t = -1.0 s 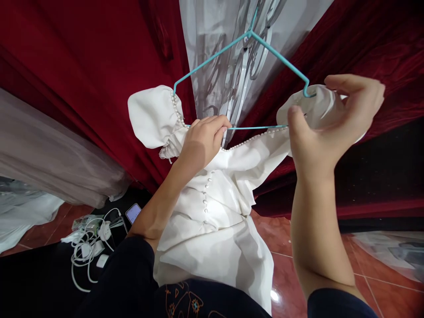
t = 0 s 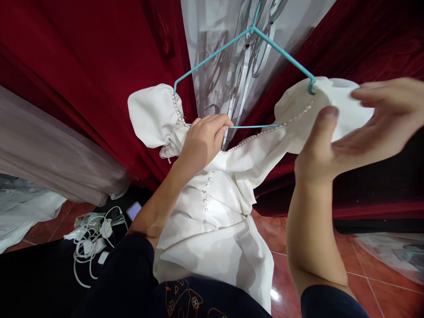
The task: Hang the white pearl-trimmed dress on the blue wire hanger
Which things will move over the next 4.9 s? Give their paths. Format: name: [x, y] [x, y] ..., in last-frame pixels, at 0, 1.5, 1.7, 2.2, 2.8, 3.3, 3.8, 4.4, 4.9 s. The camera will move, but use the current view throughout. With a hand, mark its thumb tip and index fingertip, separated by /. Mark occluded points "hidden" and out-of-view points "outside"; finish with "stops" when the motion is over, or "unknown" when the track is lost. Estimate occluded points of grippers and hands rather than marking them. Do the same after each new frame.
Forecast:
white pearl-trimmed dress: [215, 203] [213, 205] [210, 206] [211, 203] [213, 202] [213, 205] [216, 212] stops
left hand: [223, 127]/[230, 132] [180, 145]/[189, 146] [199, 125]/[212, 119] [208, 131]/[221, 131] [195, 129]/[208, 127] [206, 130]/[219, 127] [189, 142]/[194, 133] [167, 90]/[163, 87] [184, 81]/[168, 101]
right hand: [309, 116]/[327, 96] [232, 129]/[228, 127] [233, 131]/[227, 128] [284, 108]/[319, 72] [322, 96]/[310, 89] [308, 144]/[306, 133] [264, 137]/[251, 130] stops

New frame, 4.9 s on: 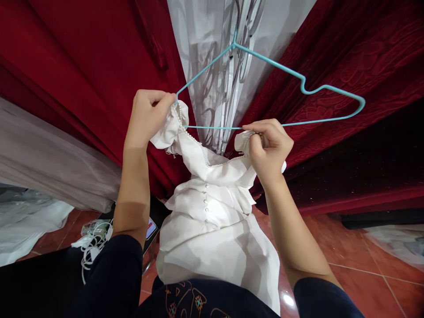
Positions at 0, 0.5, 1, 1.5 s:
white pearl-trimmed dress: [213, 210] [212, 210] [215, 202] [213, 202]
left hand: [177, 92]/[164, 110] [221, 132]/[236, 134] [215, 130]/[231, 133] [215, 131]/[230, 136]
right hand: [256, 137]/[242, 131] [255, 139]/[241, 132] [345, 126]/[361, 125] [334, 93]/[343, 88]

